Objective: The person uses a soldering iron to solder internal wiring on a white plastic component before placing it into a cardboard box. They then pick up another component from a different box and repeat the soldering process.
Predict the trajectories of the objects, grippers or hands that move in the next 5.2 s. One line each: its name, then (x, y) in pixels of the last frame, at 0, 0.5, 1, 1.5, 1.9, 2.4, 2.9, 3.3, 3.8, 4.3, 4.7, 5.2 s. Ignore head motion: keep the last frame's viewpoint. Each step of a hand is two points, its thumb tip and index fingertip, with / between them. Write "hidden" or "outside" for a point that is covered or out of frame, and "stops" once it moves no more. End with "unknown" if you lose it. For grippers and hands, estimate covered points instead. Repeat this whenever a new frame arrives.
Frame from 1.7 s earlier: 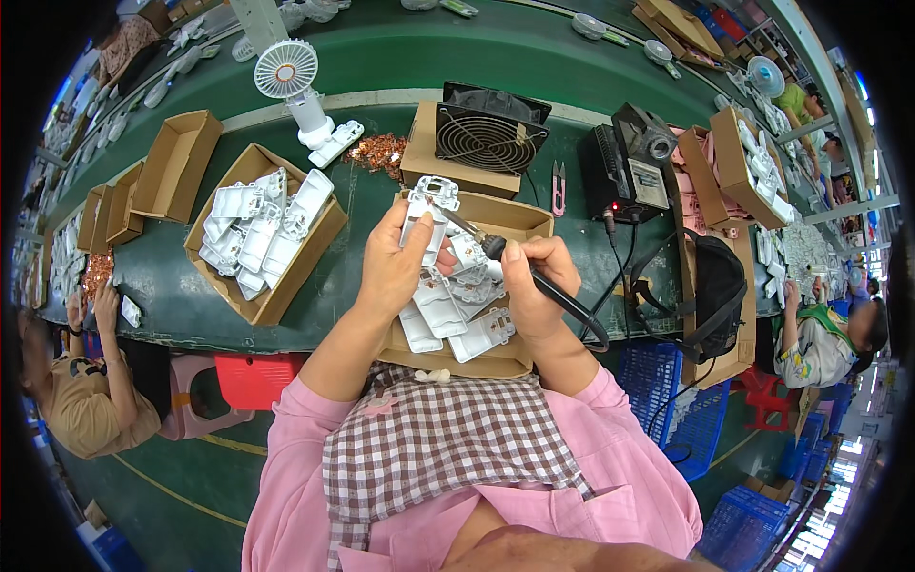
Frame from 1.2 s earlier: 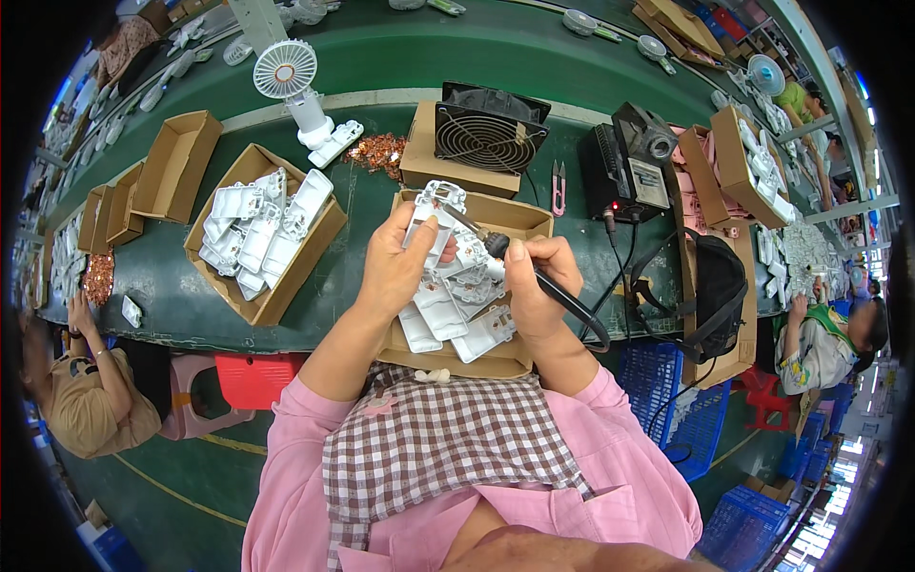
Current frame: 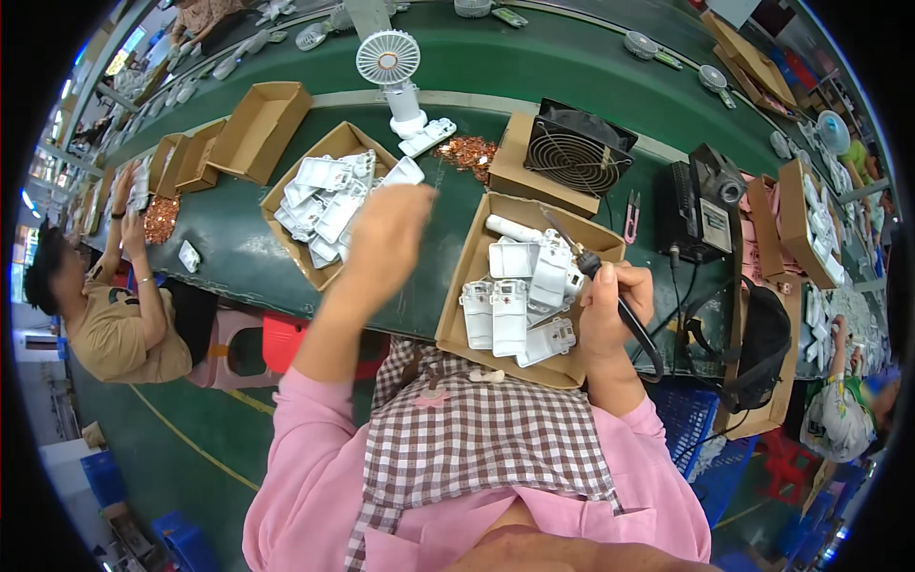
black soldering iron: (605, 283) (598, 280) (594, 278) (593, 278) (593, 278) (599, 280) (622, 294) (605, 297) (594, 290) stops
stack of white plastic housings: (303, 212) (312, 184) (306, 193) (315, 206) (318, 195) (313, 197) (478, 214) (516, 223) stops
left hand: (417, 211)/(428, 189) (308, 185)/(305, 167) (297, 191)/(289, 162) (344, 229)/(338, 192) (302, 209)/(321, 176) (302, 207)/(310, 162) (482, 230)/(474, 190) (523, 238)/(513, 209) stops
right hand: (603, 270)/(608, 277) (592, 266)/(599, 273) (593, 262)/(599, 275) (587, 266)/(594, 271) (589, 264)/(596, 271) (594, 266)/(602, 273) (621, 279)/(627, 277) (601, 286)/(610, 285) (589, 274)/(596, 281) stops

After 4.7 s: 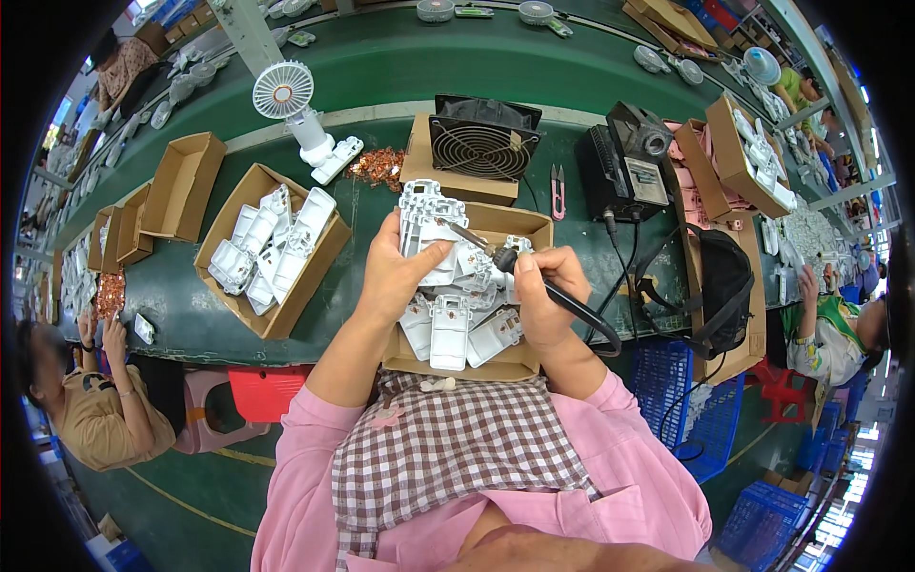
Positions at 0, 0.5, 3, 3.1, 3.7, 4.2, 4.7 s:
stack of white plastic housings: (430, 227) (431, 228) (422, 222) (422, 222) (423, 220) (410, 216) hidden
left hand: (447, 242)/(431, 216) (448, 244)/(433, 216) (434, 236)/(429, 220) (433, 237)/(430, 219) (444, 239)/(424, 207) (423, 230)/(419, 213) unknown
right hand: (521, 260)/(529, 267) (515, 258)/(523, 265) (510, 261)/(519, 267) (509, 260)/(518, 266) (532, 264)/(539, 268) (507, 262)/(515, 266) (501, 259)/(511, 267)

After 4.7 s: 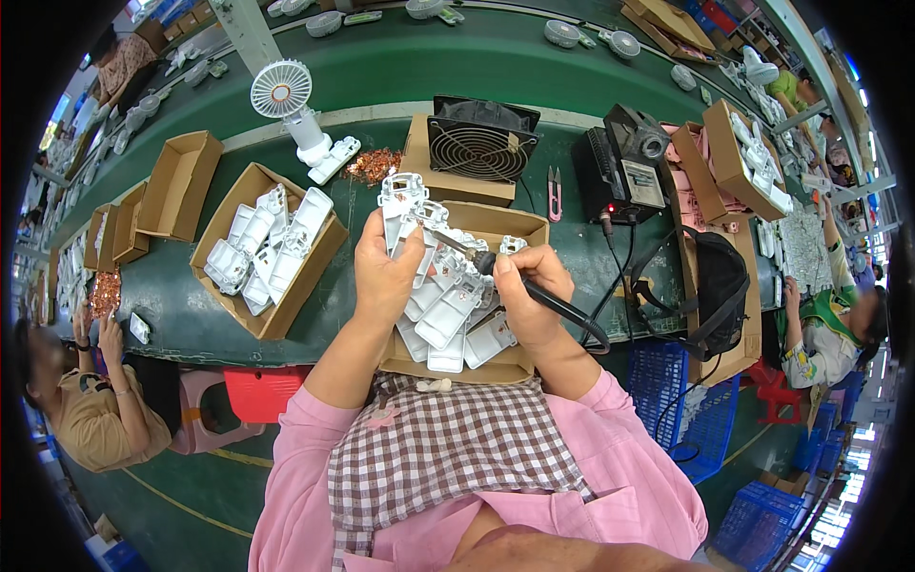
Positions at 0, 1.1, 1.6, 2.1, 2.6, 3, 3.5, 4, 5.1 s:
black soldering iron: (509, 276) (511, 276) (529, 282) (518, 279) (516, 278) (519, 276) (518, 276) (544, 279) (614, 271)
shallow cardboard box of white parts: (465, 299) (465, 299) (465, 299) (465, 299) (465, 299) (465, 299) (465, 299) (465, 299) outside
stack of white plastic housings: hidden (415, 220) (431, 233) (428, 234) (427, 234) (431, 235) (432, 237) (421, 247) hidden
right hand: (498, 260)/(508, 268) (503, 260)/(511, 267) (518, 267)/(528, 273) (506, 263)/(516, 270) (505, 261)/(514, 269) (509, 262)/(519, 267) (507, 260)/(516, 265) (541, 262)/(546, 268) (620, 277)/(622, 263)

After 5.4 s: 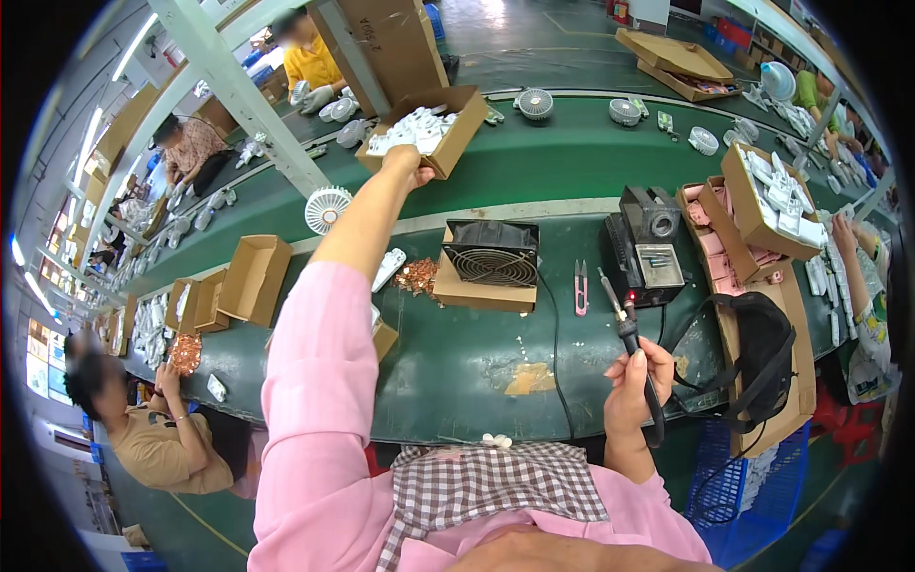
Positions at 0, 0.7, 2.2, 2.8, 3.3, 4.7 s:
black soldering iron: (635, 352) (592, 203) (656, 349) (545, 377) (683, 382) (519, 398)
shallow cardboard box of white parts: (423, 134) (268, 216) stops
shallow brown cardboard box: (254, 279) (254, 279) (488, 398) stops
stack of white plastic housings: hidden hidden (345, 337) (363, 313) (337, 334) (297, 353)
left hand: (411, 150)/(425, 156) (435, 173)/(441, 172) (422, 474)/(414, 466) (373, 312)/(368, 293) (329, 333)/(323, 334) (300, 360)/(299, 343)
right hand: (640, 353)/(641, 338) (564, 190)/(564, 182) (657, 354)/(671, 342) (539, 370)/(547, 370) (683, 378)/(682, 372) (508, 391)/(513, 392)

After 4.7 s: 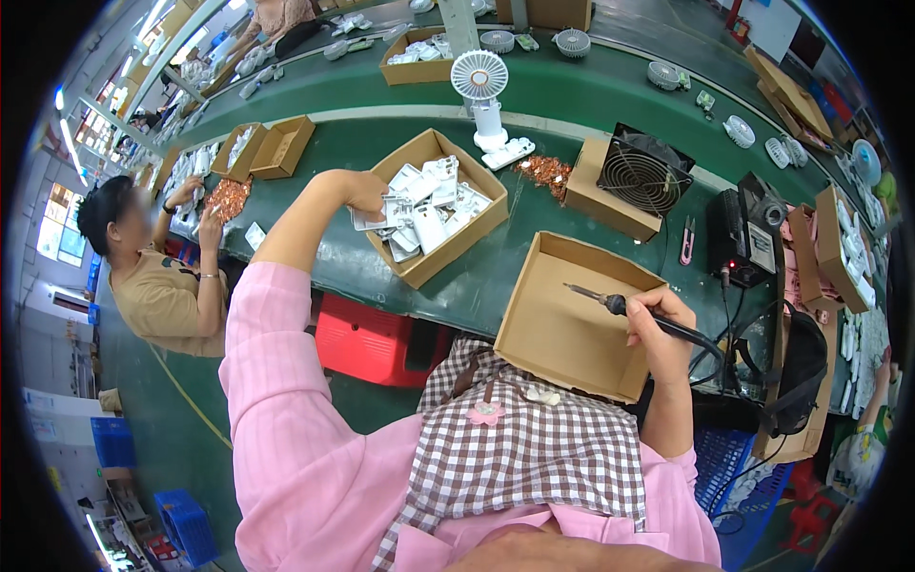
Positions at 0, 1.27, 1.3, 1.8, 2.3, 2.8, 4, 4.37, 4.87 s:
black soldering iron: (638, 313) (635, 311) (635, 310) (635, 310) (661, 302) (664, 299) (687, 285) (663, 279) (656, 276)
stack of white plastic housings: (375, 213) (373, 252) (373, 253) (367, 257) (444, 210) (436, 270) (584, 198) stops
left hand: (376, 221)/(378, 205) (354, 244)/(380, 232) (353, 244)/(380, 232) (343, 249)/(371, 231) (441, 243)/(462, 202) (450, 291)/(417, 252) (593, 227)/(573, 193) (594, 227)/(569, 190) unknown
right hand: (631, 302)/(632, 306) (632, 300)/(631, 305) (632, 301)/(630, 305) (631, 300)/(630, 304) (661, 293)/(659, 293) (664, 291)/(663, 292) (689, 278)/(693, 275) (656, 272)/(665, 273) (648, 265)/(656, 269)

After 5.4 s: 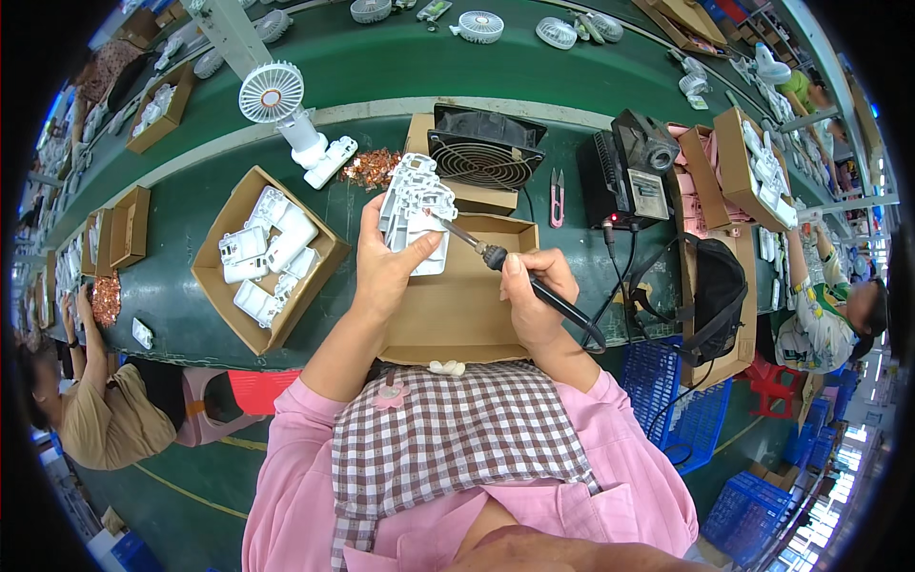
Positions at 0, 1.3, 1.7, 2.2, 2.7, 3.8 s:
black soldering iron: (518, 273) (513, 276) (532, 284) (513, 282) stops
white plastic housing: (427, 239) hidden (436, 250) (445, 305) stops
right hand: (504, 264)/(514, 265) (496, 269)/(509, 266) (517, 283)/(534, 268) (497, 273)/(511, 274) stops

